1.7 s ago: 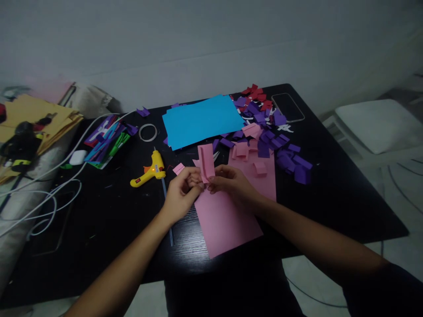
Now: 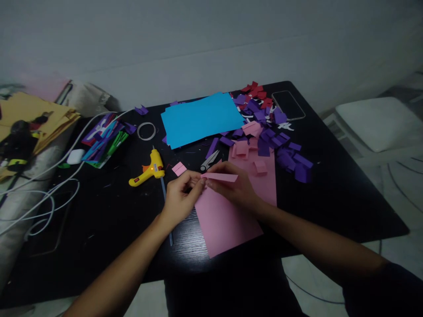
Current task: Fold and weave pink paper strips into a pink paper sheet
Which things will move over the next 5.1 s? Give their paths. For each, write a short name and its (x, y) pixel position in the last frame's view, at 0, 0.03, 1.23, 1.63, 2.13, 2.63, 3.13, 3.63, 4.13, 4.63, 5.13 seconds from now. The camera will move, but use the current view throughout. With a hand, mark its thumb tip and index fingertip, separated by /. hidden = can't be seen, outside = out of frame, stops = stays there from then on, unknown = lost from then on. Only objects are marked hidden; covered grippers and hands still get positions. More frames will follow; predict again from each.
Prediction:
folded pink paper strip assembly: (217, 177) (215, 177) (209, 189) (207, 189) (205, 190) (214, 192) (214, 189) (212, 202) (211, 200) (208, 209) (211, 206)
left hand: (205, 180)/(205, 181) (205, 179)/(204, 181) (200, 180)/(205, 178) (200, 180)/(203, 179) (205, 183)/(198, 172) (206, 187)/(202, 175) (205, 186)/(203, 180) (206, 187)/(206, 185) (210, 193)/(210, 188) (211, 196)/(211, 191) (211, 199)/(211, 195)
right hand: (206, 182)/(209, 174) (206, 184)/(209, 172) (207, 180)/(205, 178) (208, 180)/(206, 180) (208, 187)/(202, 179) (208, 192)/(208, 184) (208, 192)/(208, 181) (211, 190)/(206, 184) (210, 187)/(209, 188) (211, 196)/(208, 197) (211, 196)/(212, 200)

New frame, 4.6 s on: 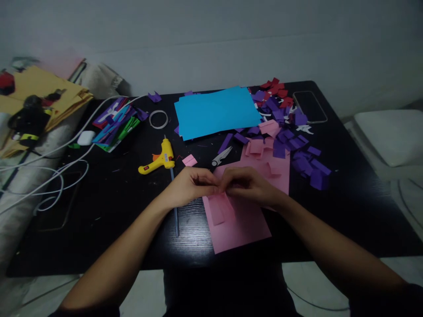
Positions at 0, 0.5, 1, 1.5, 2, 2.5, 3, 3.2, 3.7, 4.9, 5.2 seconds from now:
folded pink paper strip assembly: (219, 204) (222, 202) (222, 201) (218, 208) (219, 218) (219, 218) (217, 213) stops
left hand: (222, 192)/(221, 187) (221, 195)/(222, 191) (221, 194)/(221, 189) (221, 195)/(217, 182) (220, 209)/(220, 191) (221, 209)/(218, 195) (220, 204)/(220, 198) (219, 203)/(220, 197) (220, 202)/(219, 196) (213, 202)/(214, 201) (211, 201)/(214, 201)
right hand: (223, 192)/(220, 193) (224, 191)/(224, 196) (224, 189)/(224, 195) (222, 188)/(222, 190) (220, 205)/(223, 206) (222, 202)/(225, 205) (225, 202)/(220, 204) (225, 200)/(221, 201) (227, 198)/(222, 202) stops

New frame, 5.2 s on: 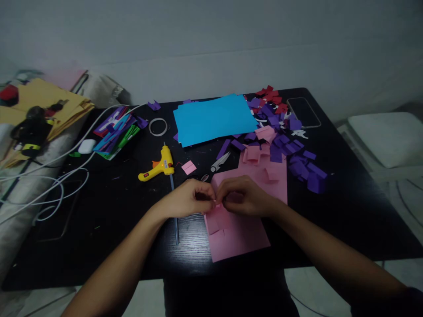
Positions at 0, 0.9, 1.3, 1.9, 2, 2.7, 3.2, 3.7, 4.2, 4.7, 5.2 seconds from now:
folded pink paper strip assembly: (217, 217) (216, 218) (215, 215) (215, 212) (217, 210) (216, 208) (217, 211) (216, 213) (216, 210) (223, 197) (221, 200)
left hand: (211, 207)/(214, 207) (213, 207)/(212, 208) (216, 206)/(214, 208) (211, 203)/(214, 204) (214, 203)/(214, 204) (215, 200)/(214, 200) (216, 200)/(215, 201) (216, 200)/(214, 203) (217, 196)/(214, 198) (210, 185)/(214, 186) (207, 194)/(225, 198)
right hand: (225, 202)/(218, 206) (221, 208)/(215, 203) (217, 207)/(214, 200) (218, 203)/(213, 197) (218, 202)/(213, 196) (220, 201)/(216, 196) (221, 195)/(217, 199) (224, 199)/(220, 200) (226, 207)/(219, 200) (222, 200)/(221, 198) (224, 192)/(219, 191)

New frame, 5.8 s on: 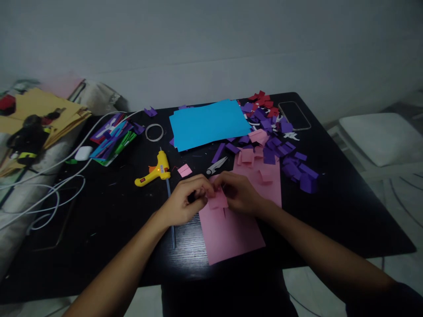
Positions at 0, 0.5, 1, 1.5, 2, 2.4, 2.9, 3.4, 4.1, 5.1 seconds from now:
folded pink paper strip assembly: (217, 200) (217, 200) (214, 202) (213, 203) (209, 203) (211, 188) (214, 166) (206, 168) (205, 179) (206, 182)
left hand: (207, 198)/(213, 198) (208, 193)/(214, 192) (203, 198)/(212, 202) (200, 196)/(202, 203) (203, 191)/(197, 200) (200, 177)/(202, 177) (219, 195)/(208, 166) (211, 185)/(210, 186) (189, 170)/(186, 176) (211, 186)/(204, 181)
right hand: (222, 194)/(216, 193) (219, 192)/(215, 192) (216, 193)/(214, 193) (211, 206)/(210, 204) (215, 225)/(215, 216) (216, 205)/(212, 197) (219, 192)/(212, 167) (218, 182)/(209, 175) (218, 177)/(216, 175) (218, 181)/(214, 176)

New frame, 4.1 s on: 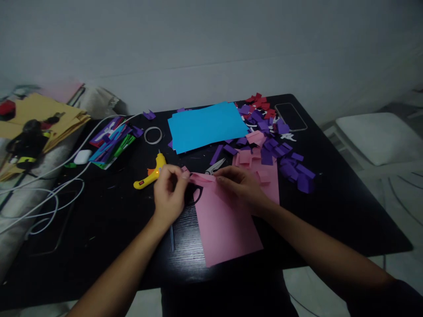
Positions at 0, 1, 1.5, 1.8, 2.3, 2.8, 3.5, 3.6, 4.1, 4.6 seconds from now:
folded pink paper strip assembly: (203, 180) (204, 184) (206, 185) (206, 188) stops
left hand: (188, 172)/(184, 178) (209, 188)/(203, 183) (206, 190)/(208, 179) (208, 189)/(212, 183) (210, 192)/(215, 186) (211, 193)/(216, 189) (207, 190)/(213, 184) stops
right hand: (216, 179)/(214, 177) (216, 182)/(212, 177) (217, 183)/(211, 175) (221, 185)/(211, 180) (220, 188)/(212, 184) (217, 190)/(213, 187) (218, 187)/(212, 187) (218, 188)/(212, 187) (217, 189)/(212, 186) (220, 185)/(214, 184)

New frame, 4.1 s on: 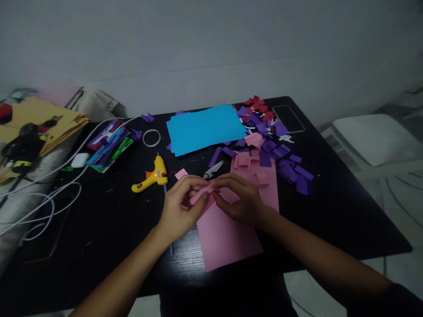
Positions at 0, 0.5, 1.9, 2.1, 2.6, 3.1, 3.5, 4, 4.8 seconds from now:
folded pink paper strip assembly: (205, 193) (205, 194) (206, 199) (204, 211) stops
left hand: (207, 193)/(208, 188) (208, 195)/(209, 188) (204, 189)/(206, 187) (207, 187)/(203, 199) (208, 194)/(205, 198) (209, 191)/(206, 194) stops
right hand: (216, 192)/(211, 189) (219, 188)/(212, 187) (211, 194)/(211, 192) (213, 195)/(211, 194) (214, 195)/(210, 199) (214, 196)/(210, 198) (214, 193)/(210, 195) (215, 194)/(213, 198) (214, 195)/(209, 197)

